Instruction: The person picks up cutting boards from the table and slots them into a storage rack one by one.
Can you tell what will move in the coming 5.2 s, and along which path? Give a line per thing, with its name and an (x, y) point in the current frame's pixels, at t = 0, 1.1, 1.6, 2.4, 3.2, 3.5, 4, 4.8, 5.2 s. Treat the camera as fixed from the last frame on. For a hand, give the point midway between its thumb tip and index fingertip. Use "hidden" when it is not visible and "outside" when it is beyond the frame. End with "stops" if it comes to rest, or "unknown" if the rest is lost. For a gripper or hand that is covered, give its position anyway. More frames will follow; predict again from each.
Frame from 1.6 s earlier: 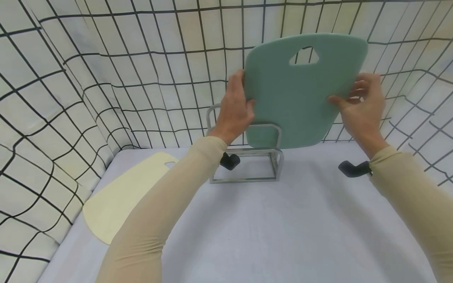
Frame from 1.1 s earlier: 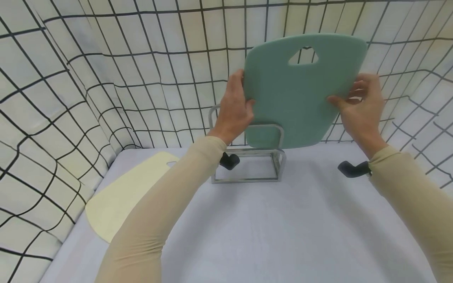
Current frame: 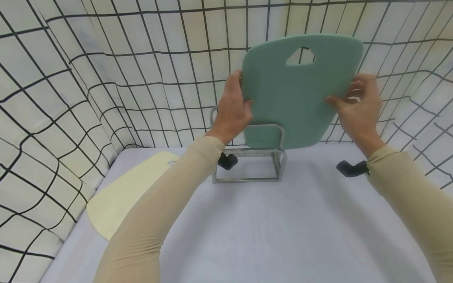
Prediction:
green cutting board: (297, 93) (289, 94) (287, 93) (283, 94) (280, 94) stops
left hand: (239, 87) (231, 87) (230, 87) (227, 88) (222, 87) stops
right hand: (328, 86) (321, 86) (319, 85) (315, 86) (311, 86) stops

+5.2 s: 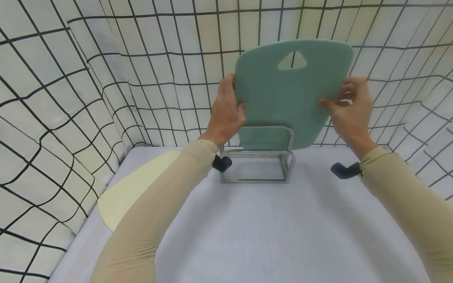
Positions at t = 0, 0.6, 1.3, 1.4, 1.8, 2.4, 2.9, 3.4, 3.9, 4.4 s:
green cutting board: (287, 97) (287, 96) (285, 97) (285, 97) (283, 97) (279, 97) (276, 99) (275, 98) (271, 99) (269, 99)
left hand: (232, 90) (232, 90) (229, 89) (229, 89) (227, 89) (224, 89) (222, 90) (219, 91) (215, 91) (214, 92)
right hand: (319, 90) (319, 89) (317, 90) (316, 90) (314, 89) (310, 90) (307, 92) (304, 92) (301, 93) (299, 94)

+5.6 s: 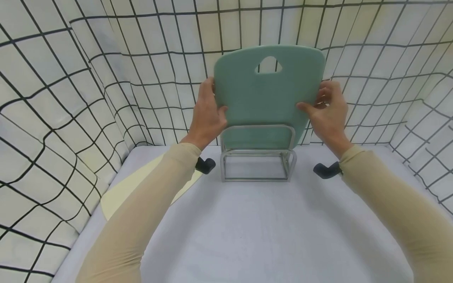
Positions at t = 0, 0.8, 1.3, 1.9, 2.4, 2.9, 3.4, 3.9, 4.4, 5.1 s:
green cutting board: (267, 100) (265, 100) (263, 101) (262, 103) stops
right hand: (297, 94) (295, 95) (292, 96) (292, 97) (290, 100) (289, 101) (289, 101) (290, 101) (289, 98) (289, 97)

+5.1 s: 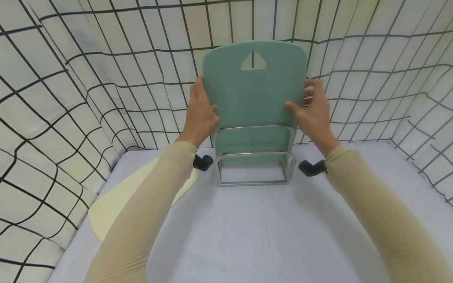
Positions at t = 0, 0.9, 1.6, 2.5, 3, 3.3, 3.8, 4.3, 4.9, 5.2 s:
left hand: (200, 92) (200, 92) (201, 91) (202, 92) (201, 92) (195, 94) (170, 104) (146, 124) (138, 146) (137, 154)
right hand: (285, 94) (284, 94) (283, 93) (282, 93) (284, 93) (288, 95) (284, 105) (268, 119) (237, 146) (214, 167)

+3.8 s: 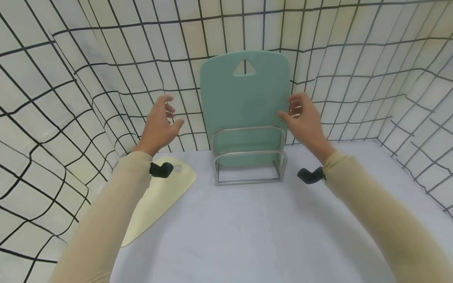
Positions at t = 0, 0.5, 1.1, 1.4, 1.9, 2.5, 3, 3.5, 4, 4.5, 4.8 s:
left hand: (170, 109) (148, 127) (141, 149) (139, 156) (137, 165) (135, 171) (135, 173) (136, 176) stops
right hand: (274, 107) (259, 120) (231, 145) (211, 164) (187, 185) (182, 187) (180, 188) (180, 190) stops

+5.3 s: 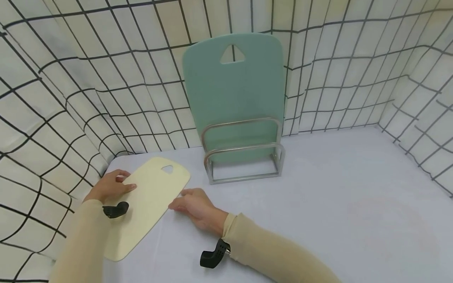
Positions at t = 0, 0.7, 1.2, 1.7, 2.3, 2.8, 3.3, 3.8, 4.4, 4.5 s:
cream cutting board: (136, 206) (138, 207) (139, 207) (140, 208) (141, 209) (142, 210) (143, 211) (146, 213) stops
left hand: (125, 181) (124, 181) (123, 182) (121, 183) (122, 185) (120, 187) stops
right hand: (168, 199) (160, 204) (161, 205) (164, 200) (166, 196) (168, 192) (170, 191) (173, 188) stops

